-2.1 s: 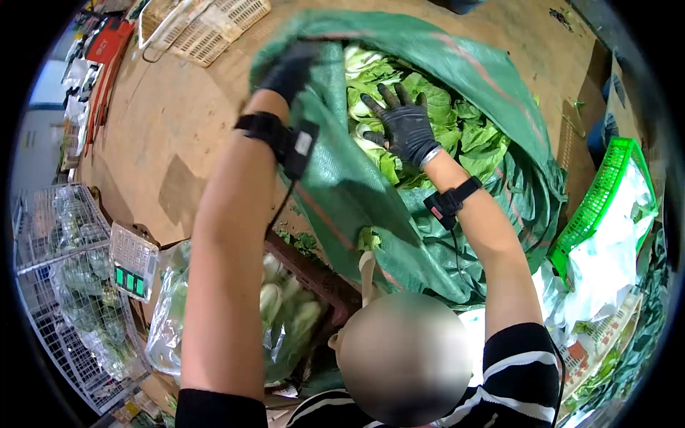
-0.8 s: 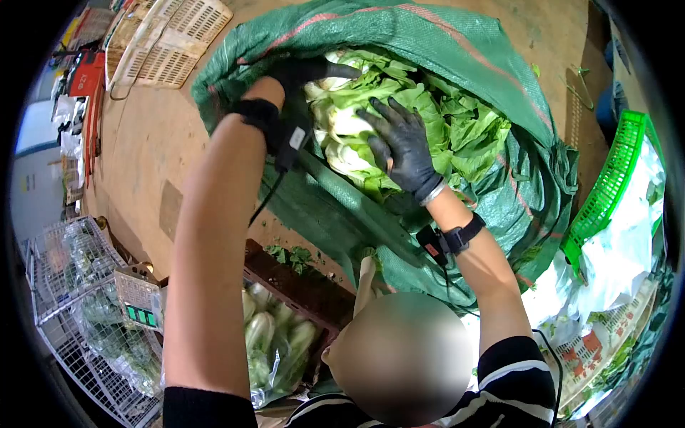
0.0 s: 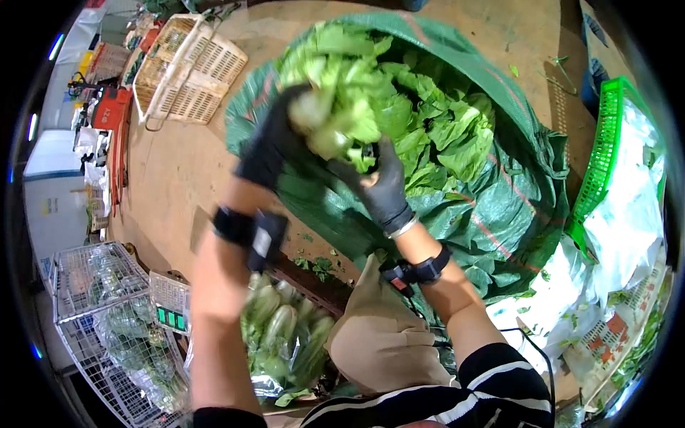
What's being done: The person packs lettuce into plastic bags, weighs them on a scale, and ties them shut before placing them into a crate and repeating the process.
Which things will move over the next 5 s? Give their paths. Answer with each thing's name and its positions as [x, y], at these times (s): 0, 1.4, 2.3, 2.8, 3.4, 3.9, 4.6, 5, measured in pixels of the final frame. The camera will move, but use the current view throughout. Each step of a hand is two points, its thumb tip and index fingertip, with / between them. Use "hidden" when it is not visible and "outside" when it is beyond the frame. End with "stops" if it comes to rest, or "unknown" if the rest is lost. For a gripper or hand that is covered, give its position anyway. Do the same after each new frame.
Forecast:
bunch of lettuce heads: [337, 91] outside outside outside outside outside outside outside
left hand: [303, 96]/[312, 84] [317, 427]/[354, 413] outside outside outside outside [333, 405]/[324, 404] [338, 409]/[328, 403]
right hand: [344, 161]/[358, 138] outside outside/[453, 419] outside outside outside outside outside

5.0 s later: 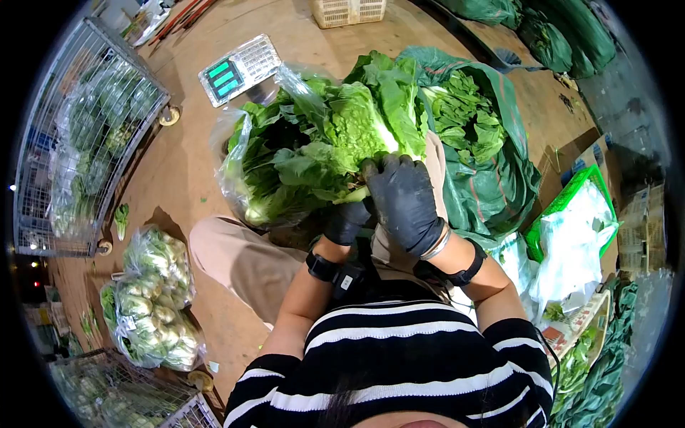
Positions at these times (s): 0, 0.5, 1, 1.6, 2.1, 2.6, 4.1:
bunch of lettuce heads: [375, 120] [376, 124] [379, 132] [377, 128] [365, 130] [386, 133] [211, 210]
loose outer lettuce leaves: [310, 171] [319, 218] [322, 232] [335, 224] [597, 228] hidden hidden
left hand: [379, 196]/[380, 177] [357, 209]/[364, 186] [362, 277]/[352, 238] [363, 203]/[358, 178] [350, 165]/[356, 156] [379, 173]/[382, 156] [252, 227]/[252, 211]
right hand: [384, 184]/[377, 165] [375, 211]/[366, 193] [373, 224]/[369, 211] [389, 221]/[388, 210] [580, 272]/[589, 265] [515, 189]/[516, 169] [290, 177]/[273, 133]

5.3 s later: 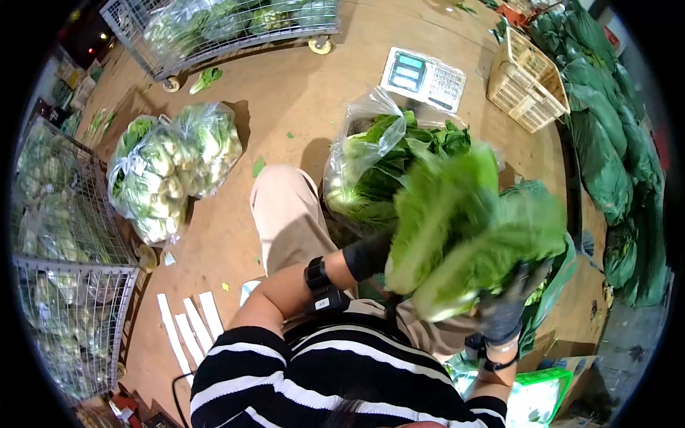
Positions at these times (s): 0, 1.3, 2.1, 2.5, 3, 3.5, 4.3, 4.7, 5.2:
bunch of lettuce heads: [466, 235] [448, 229] [499, 169] [424, 107] [396, 132] [392, 124] [388, 138] [388, 137] [423, 129]
clear plastic bag of lettuce: [385, 166] [385, 166] [385, 166] [385, 166] [383, 164] [404, 165] [398, 144] [406, 164] [425, 125]
left hand: [412, 224]/[430, 221] [435, 190]/[397, 225] [489, 178]/[473, 120] [424, 95]/[437, 96] [364, 116]/[359, 116] [354, 107]/[352, 111] [354, 105]/[362, 112] [382, 167]/[375, 158] [354, 55]/[390, 73]
right hand: [471, 279]/[490, 262] [493, 223]/[475, 186] [503, 155]/[498, 131] [432, 86]/[423, 90] [399, 128]/[394, 113] [402, 137]/[398, 108] [377, 130]/[378, 111] [380, 139]/[385, 112] [377, 165]/[384, 121]

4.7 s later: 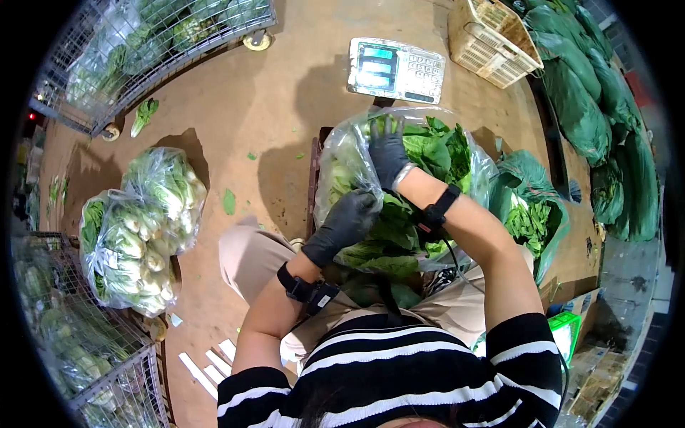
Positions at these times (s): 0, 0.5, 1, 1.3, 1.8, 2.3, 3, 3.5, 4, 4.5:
bunch of lettuce heads: [385, 182] [426, 166] [426, 166] [426, 166] [426, 166] [440, 179] hidden hidden hidden hidden
clear plastic bag of lettuce: [401, 190] [438, 192] [442, 198] [427, 200] [414, 198] [427, 201] [402, 199] [402, 197] [410, 194] [421, 196]
left hand: [380, 210]/[369, 198] [346, 124]/[394, 124] [411, 136]/[441, 141] [394, 134]/[417, 136] [384, 145]/[401, 147] [405, 174]/[416, 174] [453, 170]/[444, 166] [471, 186]/[441, 178] [455, 181]/[439, 176] [476, 222]/[475, 204]
right hand: [366, 164]/[364, 129] [366, 192]/[365, 140] [378, 182]/[372, 148] [402, 192]/[402, 157] [455, 214]/[487, 183] [517, 210]/[506, 195] [465, 176]/[470, 147] [484, 179]/[485, 171] [479, 173]/[473, 156] [461, 212]/[435, 168]

